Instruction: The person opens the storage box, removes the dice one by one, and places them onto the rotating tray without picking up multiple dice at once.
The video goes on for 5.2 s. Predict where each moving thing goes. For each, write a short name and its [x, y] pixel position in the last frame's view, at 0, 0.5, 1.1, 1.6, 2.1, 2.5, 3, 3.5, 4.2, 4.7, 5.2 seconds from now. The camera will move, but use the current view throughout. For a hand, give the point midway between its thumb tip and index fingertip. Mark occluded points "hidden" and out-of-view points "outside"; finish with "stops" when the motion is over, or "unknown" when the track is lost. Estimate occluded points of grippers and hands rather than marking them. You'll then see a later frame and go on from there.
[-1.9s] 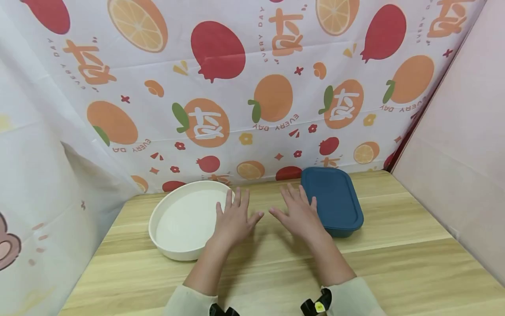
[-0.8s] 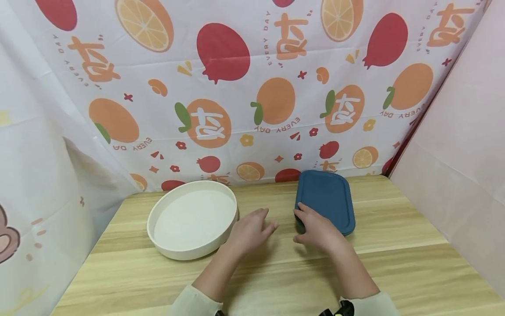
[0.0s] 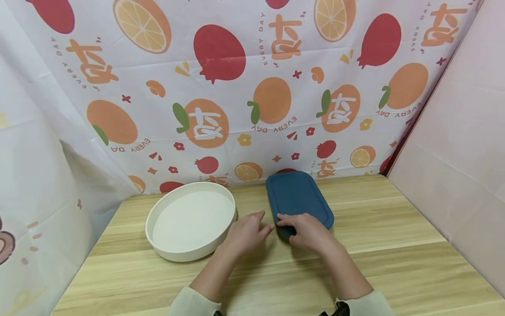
dark blue box lid: [299, 201] [294, 200] [294, 199] [294, 198] [295, 198] [296, 199] [296, 194] [313, 179] [334, 198] [337, 209] [338, 210]
left hand: [256, 220] [260, 230] [262, 225] [261, 218] [262, 221] stops
right hand: [272, 232] [268, 232] [268, 232] [269, 229] [269, 231] [270, 231] [275, 220] [314, 187] [355, 207] [356, 226] [335, 207]

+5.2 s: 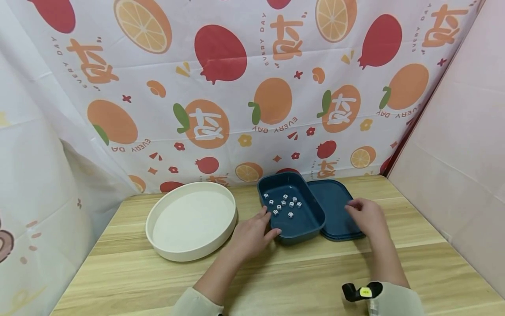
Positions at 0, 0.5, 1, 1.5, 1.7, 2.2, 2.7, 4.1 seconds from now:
left hand: [263, 223] [261, 223] [237, 216] [166, 227] [149, 232] [152, 242] stops
right hand: [334, 208] [272, 225] [270, 228] [269, 226] [270, 223] [276, 208] [273, 217] [273, 223]

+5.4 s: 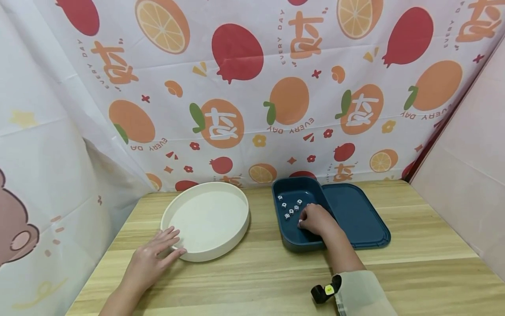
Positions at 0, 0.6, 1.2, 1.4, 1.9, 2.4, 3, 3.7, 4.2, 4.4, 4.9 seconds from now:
small white die: [301, 221] [297, 211] [271, 199] [252, 204] [214, 226] [213, 234] [214, 243] stops
right hand: [285, 226] [282, 213] [256, 201] [237, 206] [199, 227] [198, 236] [199, 236] [211, 214] [262, 197] [270, 203] [271, 212]

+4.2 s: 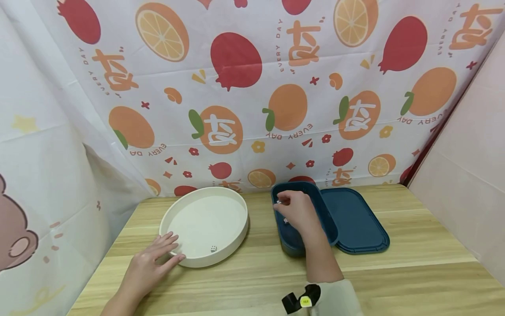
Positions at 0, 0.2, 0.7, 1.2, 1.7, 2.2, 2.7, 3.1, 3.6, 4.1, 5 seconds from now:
small white die: [286, 220] [286, 220] [286, 220] hidden hidden hidden [281, 220] [281, 216] [279, 205] [244, 210] hidden
right hand: [261, 202] [269, 207] [270, 217] [269, 222] [269, 230] [270, 231] [267, 222] [267, 218] [262, 206] [227, 211] [204, 240]

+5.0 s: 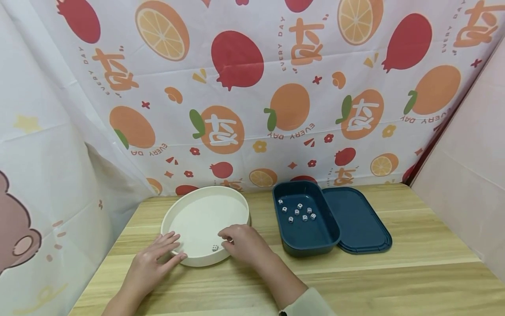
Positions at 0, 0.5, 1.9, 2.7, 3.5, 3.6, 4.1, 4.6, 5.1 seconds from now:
small white die: [290, 219] [290, 219] hidden hidden hidden hidden [282, 214] [273, 205] [250, 215]
right hand: [206, 241] [208, 240] [271, 214] [272, 229] [271, 229] [270, 227] [266, 215] [257, 206] [233, 216]

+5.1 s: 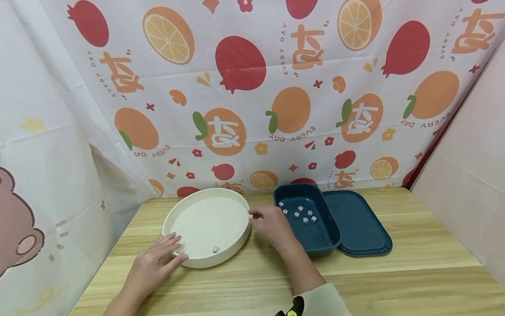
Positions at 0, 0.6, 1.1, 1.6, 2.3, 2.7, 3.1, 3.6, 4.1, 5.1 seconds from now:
small white die: [251, 216] [229, 235] [230, 235] hidden hidden hidden hidden hidden hidden hidden
right hand: [235, 217] [213, 236] [213, 237] [214, 237] [214, 238] [224, 227] [247, 209] [278, 205] [281, 215] [281, 226]

